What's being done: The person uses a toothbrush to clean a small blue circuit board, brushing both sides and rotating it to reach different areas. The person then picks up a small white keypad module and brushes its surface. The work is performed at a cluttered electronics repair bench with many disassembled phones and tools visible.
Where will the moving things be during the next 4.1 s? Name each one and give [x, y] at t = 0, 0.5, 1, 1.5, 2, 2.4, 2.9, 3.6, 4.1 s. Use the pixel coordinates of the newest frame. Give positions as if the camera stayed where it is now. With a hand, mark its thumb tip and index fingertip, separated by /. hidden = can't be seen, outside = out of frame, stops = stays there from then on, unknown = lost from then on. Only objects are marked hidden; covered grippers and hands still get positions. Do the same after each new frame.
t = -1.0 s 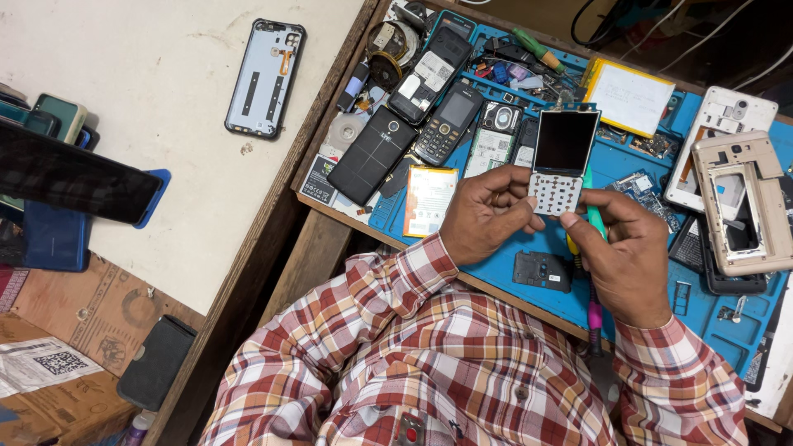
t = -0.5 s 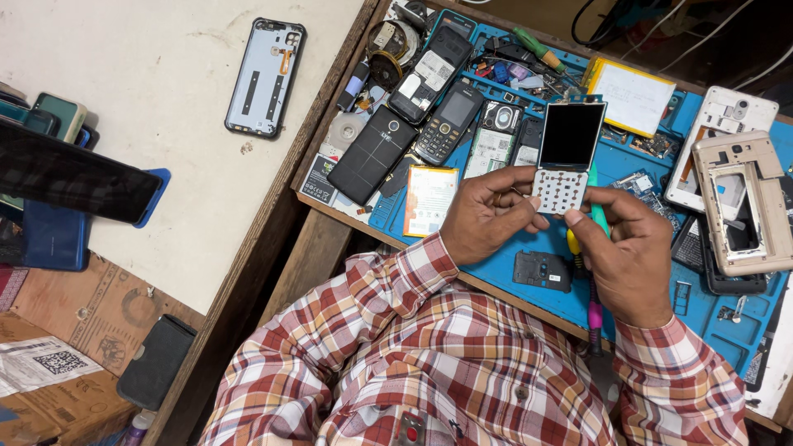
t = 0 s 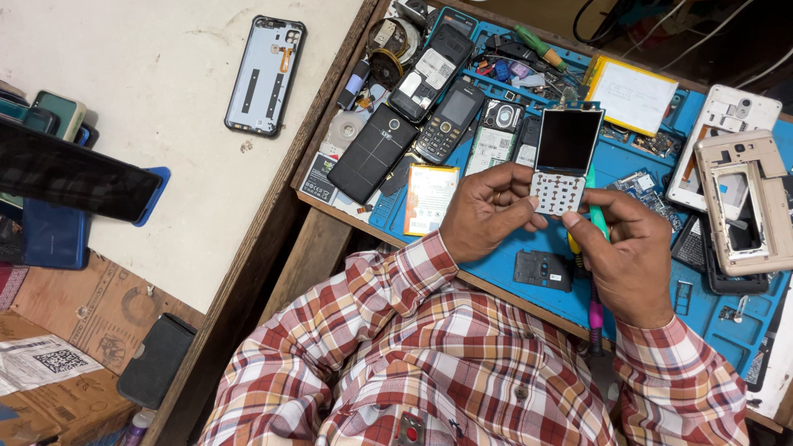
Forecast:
left hand: [531, 201]/[544, 182] [532, 201]/[545, 179] [533, 201]/[547, 178] [540, 215]/[556, 179] [536, 212]/[549, 184] [536, 213]/[551, 181] [536, 208]/[550, 183] [534, 209]/[550, 186] [544, 219]/[559, 186]

